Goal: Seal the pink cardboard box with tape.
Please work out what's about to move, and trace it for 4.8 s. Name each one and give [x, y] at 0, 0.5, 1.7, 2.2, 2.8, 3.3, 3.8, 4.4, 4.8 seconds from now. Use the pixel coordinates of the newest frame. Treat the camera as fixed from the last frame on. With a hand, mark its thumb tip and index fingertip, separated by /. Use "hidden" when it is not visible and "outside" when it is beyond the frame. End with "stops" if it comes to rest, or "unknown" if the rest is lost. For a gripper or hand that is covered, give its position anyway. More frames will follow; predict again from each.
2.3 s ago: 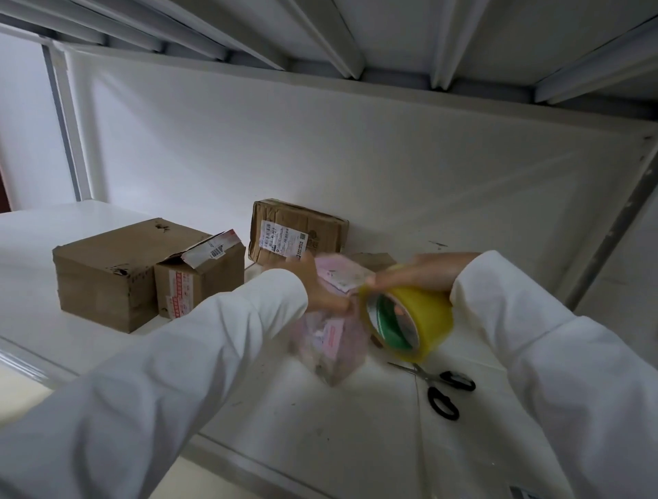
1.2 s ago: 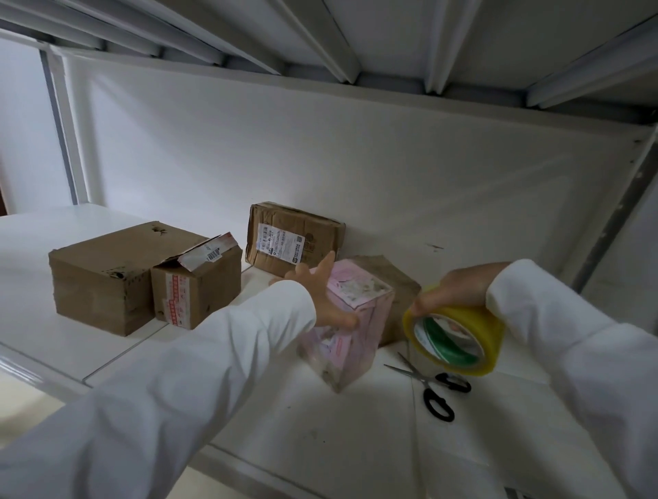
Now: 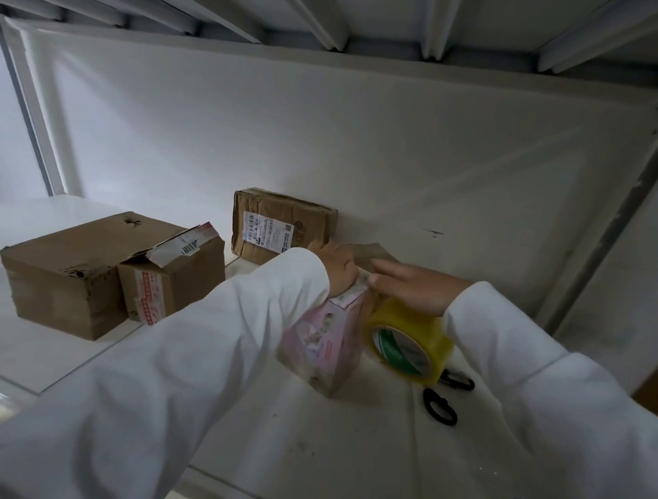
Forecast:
pink cardboard box: [327, 334] [316, 336] stops
roll of yellowish packing tape: [407, 342] [387, 325] [384, 329] stops
black-handled scissors: [440, 393] [440, 393] [430, 386] [441, 384] [403, 332] [383, 332] [363, 310] [396, 320] [427, 362]
left hand: [350, 260]/[346, 257] [352, 258]/[341, 258] [356, 259]/[359, 271] [341, 251]/[312, 265] [332, 248]/[306, 263] stops
right hand: [360, 273]/[363, 257] [387, 278]/[377, 288] [436, 383]/[456, 374] [442, 397]/[463, 389] [425, 315]/[391, 366] [399, 318]/[367, 372] [359, 288]/[345, 348] [419, 306]/[379, 357] [434, 350]/[454, 365]

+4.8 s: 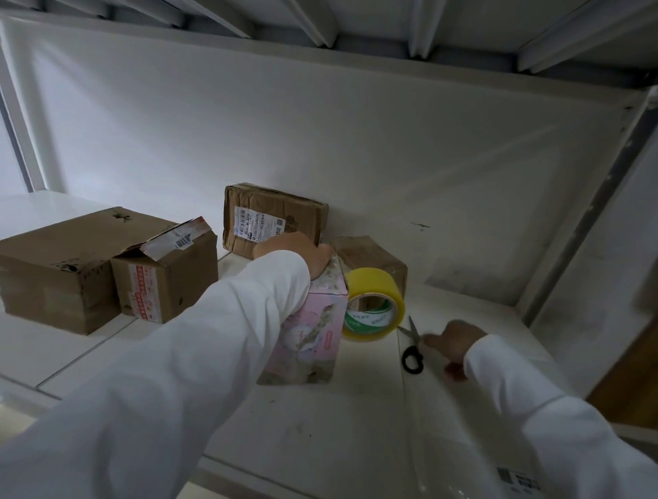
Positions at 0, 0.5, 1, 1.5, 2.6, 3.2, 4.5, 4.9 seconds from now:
pink cardboard box: [311, 324] [310, 323] [311, 324] [308, 324] [313, 323] [314, 324] [287, 294] [288, 339]
roll of yellowish packing tape: [371, 305] [360, 300] [360, 299] [365, 315] [385, 314] stops
black-handled scissors: [416, 346] [419, 351] [423, 358] stops
left hand: [324, 240]/[301, 256] [322, 241]/[300, 257] [323, 241]/[303, 260] [320, 240]/[300, 256] [320, 238]/[300, 254] [318, 238]/[302, 261] [295, 222]/[290, 258] [269, 267]/[245, 267]
right hand: [422, 335]/[441, 350] [336, 291]/[353, 258] [339, 288]/[348, 258] [346, 300]/[366, 271] [342, 239]/[327, 261] [331, 223]/[322, 253] [343, 270]/[336, 266] [300, 278]/[289, 327]

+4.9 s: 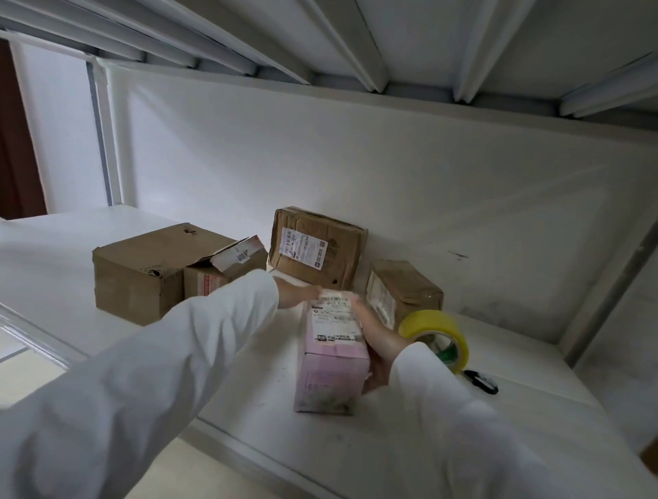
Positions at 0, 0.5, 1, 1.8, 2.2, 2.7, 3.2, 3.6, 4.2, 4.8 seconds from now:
pink cardboard box: [332, 352] [330, 351] [330, 351] [309, 345] [312, 343] [315, 332] [315, 331] [321, 321] [317, 292] [327, 291]
left hand: [320, 285]/[297, 283] [343, 317]/[314, 323] [337, 321]/[317, 327] [322, 315]/[296, 289] [309, 351]/[305, 285] [294, 343]/[309, 272] [298, 342]/[302, 272] [283, 340]/[261, 292] [279, 346]/[271, 317] [280, 344]/[267, 327]
right hand: [346, 297]/[332, 341] [339, 309]/[334, 344] [339, 302]/[357, 282] [336, 296]/[355, 317] [337, 292]/[356, 319] [334, 293]/[351, 292] [318, 307]/[336, 285] [327, 325]/[348, 289] [324, 299]/[342, 268] [424, 315]/[427, 317]

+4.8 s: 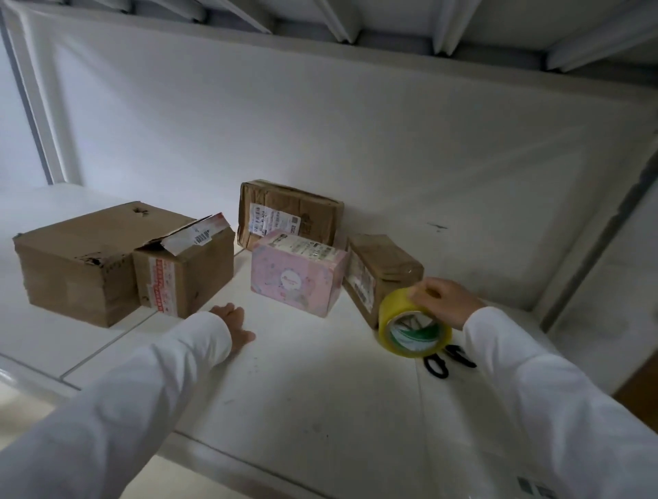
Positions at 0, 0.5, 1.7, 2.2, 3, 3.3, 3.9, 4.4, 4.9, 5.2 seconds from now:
roll of yellowish packing tape: [413, 323] [422, 333] [407, 315] [379, 306] [379, 298] [383, 296] [372, 295] [364, 295] stops
left hand: [251, 331]/[236, 312] [419, 314]/[387, 296] [384, 283]/[377, 290] [364, 281]/[364, 277] [380, 300]/[373, 278] [383, 301]/[379, 292] [378, 302]/[374, 292] [370, 291]/[368, 289] [366, 289]/[364, 288] [361, 289]/[359, 292]
right hand: [404, 292]/[407, 294] [410, 309]/[411, 307] [422, 277]/[418, 297] [402, 283]/[388, 298] [390, 286]/[384, 304] [395, 281]/[389, 301] [389, 289]/[372, 289] [378, 293]/[360, 289] [365, 292]/[358, 293] [363, 294]/[355, 293]

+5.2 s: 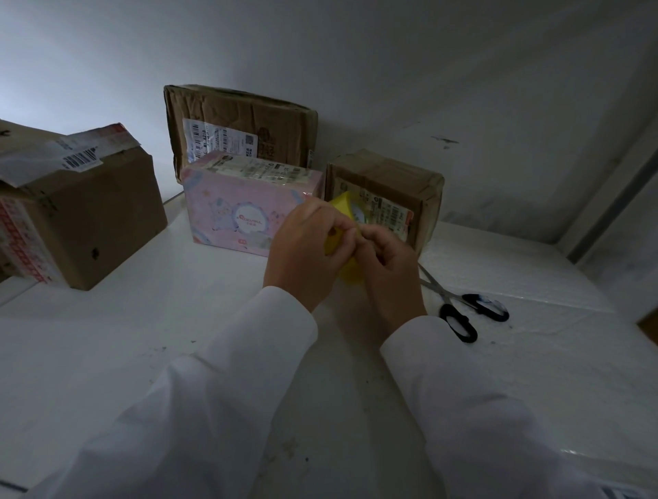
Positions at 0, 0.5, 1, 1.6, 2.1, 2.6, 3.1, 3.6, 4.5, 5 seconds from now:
pink cardboard box: [252, 205] [252, 205] [252, 205] [252, 205] [252, 205] [252, 205] [252, 205] [252, 205] [240, 192] [241, 195]
roll of yellowish packing tape: [347, 236] [352, 233] [352, 231] [347, 230] [353, 234] [364, 236] [373, 237] [384, 242] [393, 250] [475, 227]
left hand: [349, 226]/[345, 232] [348, 228]/[348, 232] [338, 215]/[340, 217] [338, 225]/[335, 229] [337, 214]/[337, 232] [353, 222]/[359, 228] [303, 191]/[280, 161] [309, 213]/[300, 193] [290, 218]/[277, 186] [286, 218]/[279, 189]
right hand: [352, 234]/[341, 233] [339, 246]/[340, 240] [342, 245]/[346, 246] [346, 244]/[346, 242] [344, 230]/[371, 188] [357, 226]/[358, 212] [383, 220]/[378, 224] [406, 203]/[400, 204] [410, 208]/[399, 213] [541, 199]/[530, 205]

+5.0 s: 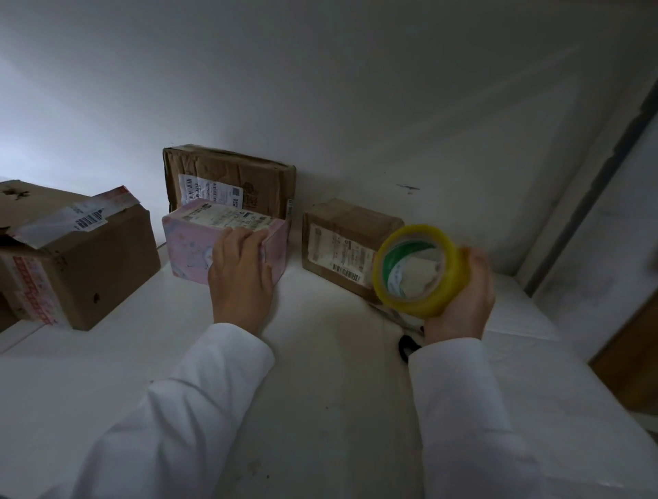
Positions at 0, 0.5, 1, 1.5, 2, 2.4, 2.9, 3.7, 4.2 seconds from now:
roll of yellowish packing tape: [418, 271] [438, 294] [432, 293] [417, 290] [398, 290] [403, 289] [404, 287] [402, 289] [399, 290]
small closed brown cardboard box: [351, 250] [351, 250] [350, 246] [342, 265] [342, 263] [347, 255] [345, 258] [335, 262] [276, 281]
left hand: [264, 262]/[258, 237] [351, 268]/[325, 225] [372, 264]/[355, 235] [329, 283]/[292, 245] [361, 277]/[354, 242] [367, 294]/[355, 276] [353, 271]/[295, 237] [324, 226]/[286, 232] [267, 285]/[282, 224]
right hand: [469, 247]/[459, 253] [478, 275]/[479, 270] [471, 276]/[467, 268] [448, 269]/[443, 261] [421, 265]/[412, 260] [430, 265]/[423, 257] [384, 263]/[403, 256] [410, 255]/[420, 256] [418, 257]/[421, 259]

